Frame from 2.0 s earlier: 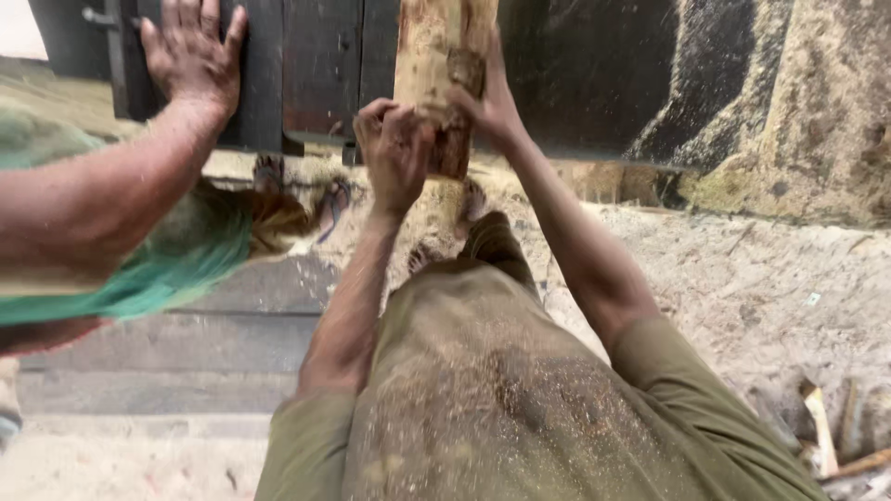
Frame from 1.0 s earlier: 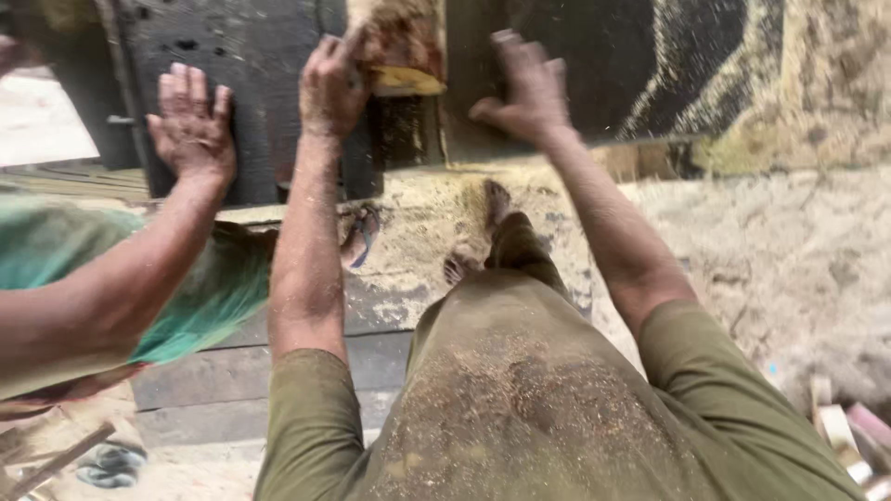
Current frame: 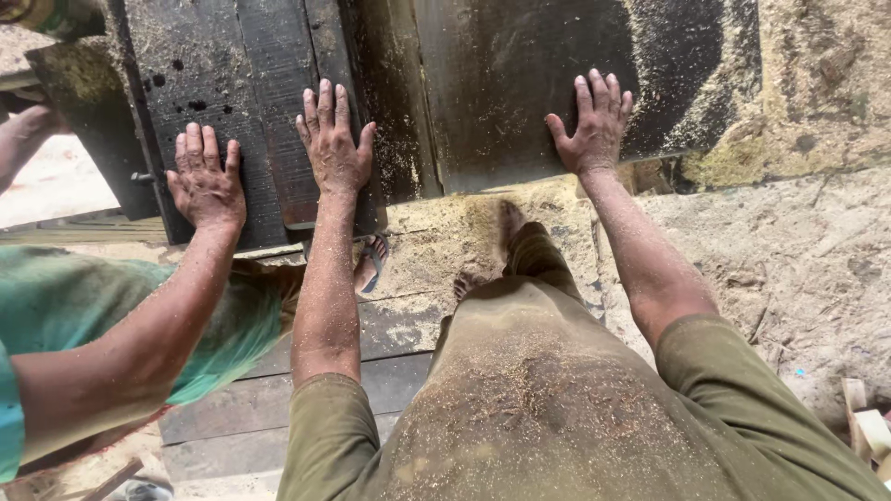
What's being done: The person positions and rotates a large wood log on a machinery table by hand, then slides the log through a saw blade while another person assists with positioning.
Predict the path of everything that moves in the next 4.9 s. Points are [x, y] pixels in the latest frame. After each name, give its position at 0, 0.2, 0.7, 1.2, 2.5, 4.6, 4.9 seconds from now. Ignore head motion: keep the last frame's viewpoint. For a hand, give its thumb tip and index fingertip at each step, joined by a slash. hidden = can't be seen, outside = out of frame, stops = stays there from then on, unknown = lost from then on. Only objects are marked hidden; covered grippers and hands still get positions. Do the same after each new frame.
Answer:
left hand: [374, 125]/[338, 86] [371, 128]/[337, 89] [392, 209]/[356, 183] [454, 327]/[439, 319] [480, 299]/[463, 290] unknown
right hand: [550, 114]/[584, 77] [551, 118]/[584, 80] [578, 162]/[595, 119] [607, 110]/[621, 66] outside outside outside/[888, 264]

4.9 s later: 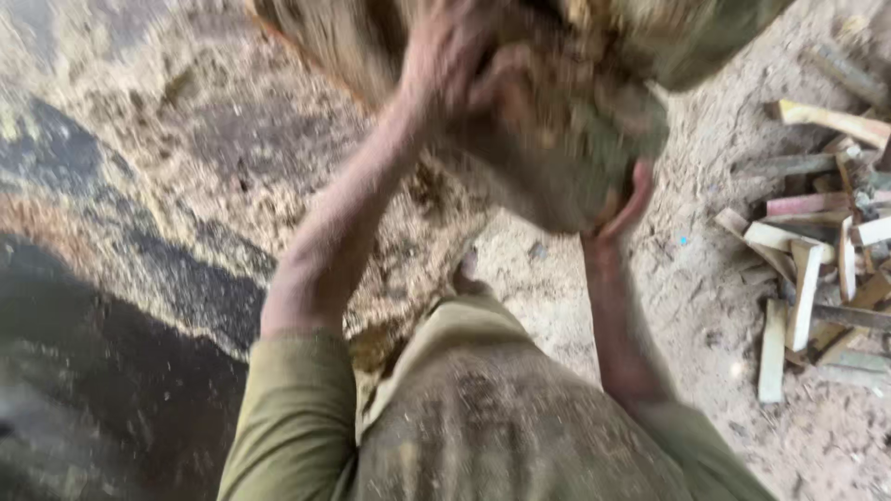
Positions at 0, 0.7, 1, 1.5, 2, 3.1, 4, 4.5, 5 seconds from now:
large bark-covered log: [494, 97] [419, 105] [404, 123] [461, 115] [494, 109] [452, 93] [407, 85] [415, 82] [431, 91]
right hand: [639, 176]/[626, 158] [586, 189]/[594, 149] [584, 94]/[558, 52] [577, 166]/[580, 70] [537, 220]/[515, 135] [565, 32]/[520, 48] [479, 117]/[463, 30] [494, 106]/[479, 21] [509, 117]/[490, 35]

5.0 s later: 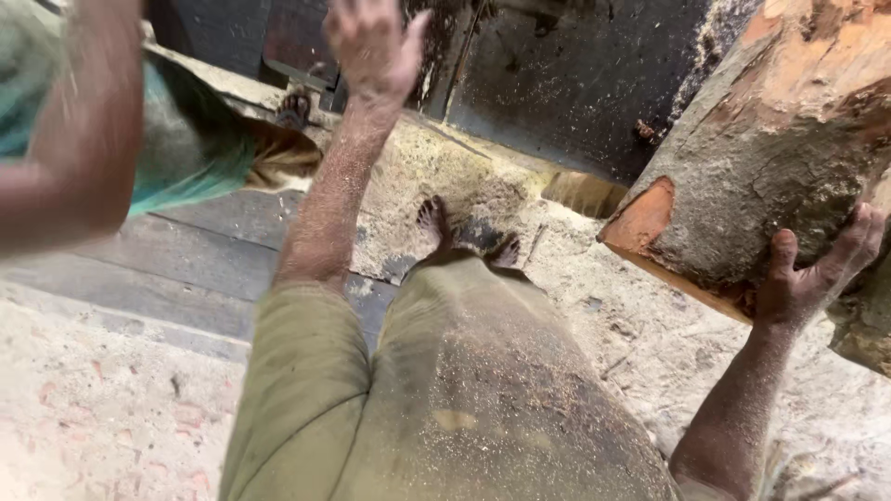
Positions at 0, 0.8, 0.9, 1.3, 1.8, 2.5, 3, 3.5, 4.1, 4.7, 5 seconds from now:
large bark-covered log: [773, 153] [778, 158] [774, 168] [800, 209] [755, 180] [687, 250] [637, 269] [630, 289] [595, 284] [586, 239] [592, 198]
long dark plank: hidden [427, 111] [409, 115] outside outside stops
right hand: [777, 239]/[861, 210] [776, 239]/[862, 218] [779, 242]/[868, 221] [840, 279]/outside [821, 295]/[787, 270] [760, 369]/[768, 314] [673, 358]/[648, 316] [689, 383]/[641, 331] [668, 409]/[644, 359] [664, 349]/[648, 312] [672, 308]/[653, 274]

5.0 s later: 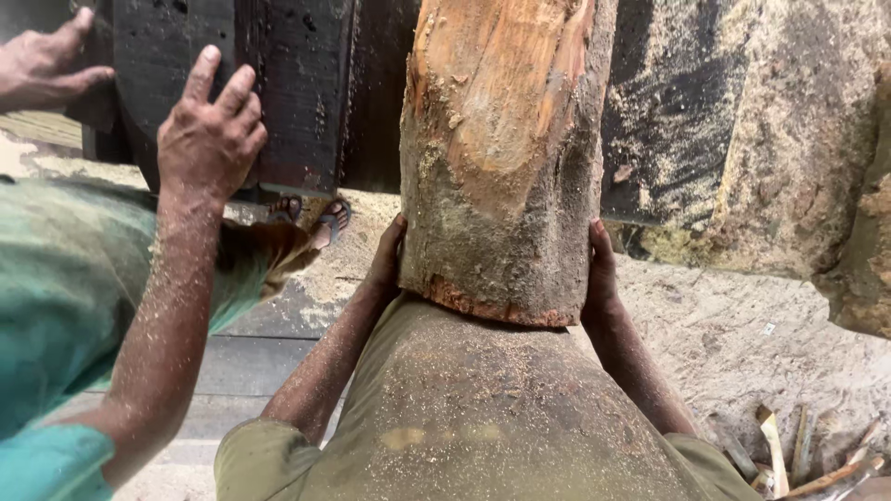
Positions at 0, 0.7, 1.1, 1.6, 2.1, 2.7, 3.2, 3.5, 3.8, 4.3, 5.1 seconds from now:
large bark-covered log: [505, 153] [497, 94] [510, 76] [496, 97] [496, 89] [504, 74] [504, 72] [513, 81] [504, 81] [503, 69] [505, 44]
left hand: [402, 218]/[406, 208] [389, 155]/[401, 161] [393, 121]/[417, 125] [393, 145]/[386, 130] [396, 133]/[389, 115] [405, 85]/[399, 72] [423, 90]/[404, 49] [418, 118]/[407, 79] [411, 124]/[397, 79] [408, 98]/[400, 54] [418, 50]/[408, 4]
right hand: [598, 225]/[583, 212] [584, 163]/[573, 162] [600, 138]/[584, 138] [554, 191]/[570, 155] [581, 162]/[580, 134] [555, 142]/[584, 115] [605, 58]/[603, 49] [603, 82]/[618, 77] [598, 88]/[618, 85] [601, 63]/[610, 51] [610, 18]/[586, 14]

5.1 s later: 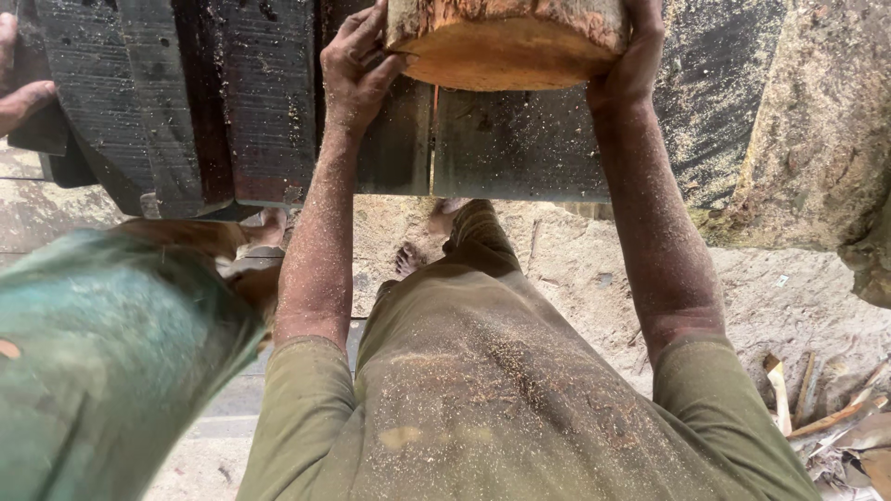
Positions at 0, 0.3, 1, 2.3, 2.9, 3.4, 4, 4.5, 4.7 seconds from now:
large bark-covered log: [508, 35] [513, 24] outside outside outside hidden hidden outside [857, 22]
left hand: [404, 50]/outside [412, 26]/outside [322, 83]/[266, 32] [326, 83]/[265, 32] [326, 86]/[265, 35] [330, 84]/[272, 31] [334, 70]/[274, 16] [332, 59]/outside [333, 56]/outside
right hand: outside outside outside outside outside outside outside outside [766, 35]/outside

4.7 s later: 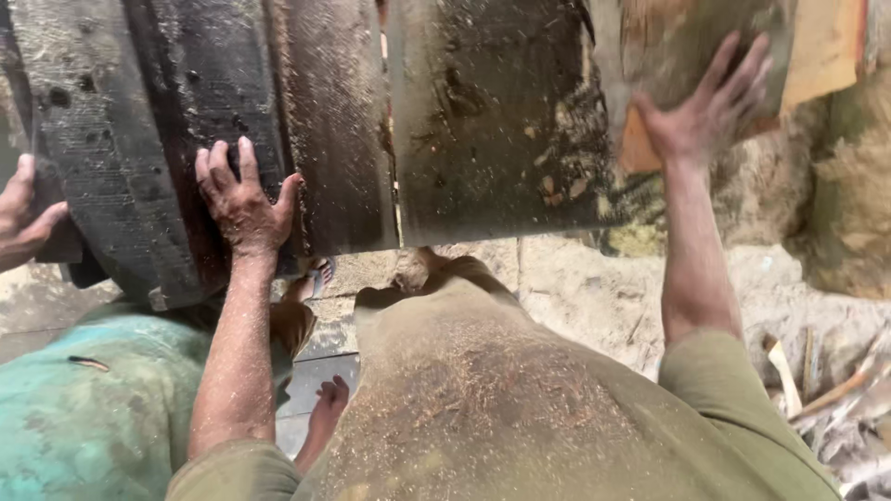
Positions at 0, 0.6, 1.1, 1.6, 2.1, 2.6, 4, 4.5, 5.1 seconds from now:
large bark-covered log: [696, 70] [496, 201] [435, 253] [409, 216] [379, 142] [307, 145] [307, 111] [301, 100] [300, 130]
left hand: [301, 177]/[245, 146] [445, 276]/[425, 269] [413, 321]/[396, 306] [385, 269]/[358, 273] [381, 244]/[352, 248] [280, 409]/[277, 374] outside outside [331, 365]/[316, 369]
right hand: [636, 91]/[738, 42] [522, 275]/[565, 225] [440, 311]/[477, 263] [407, 257]/[443, 208] [395, 233]/[428, 176] [347, 207]/[374, 146] [348, 168]/[376, 112] [347, 163]/[374, 105] [362, 216]/[345, 164]

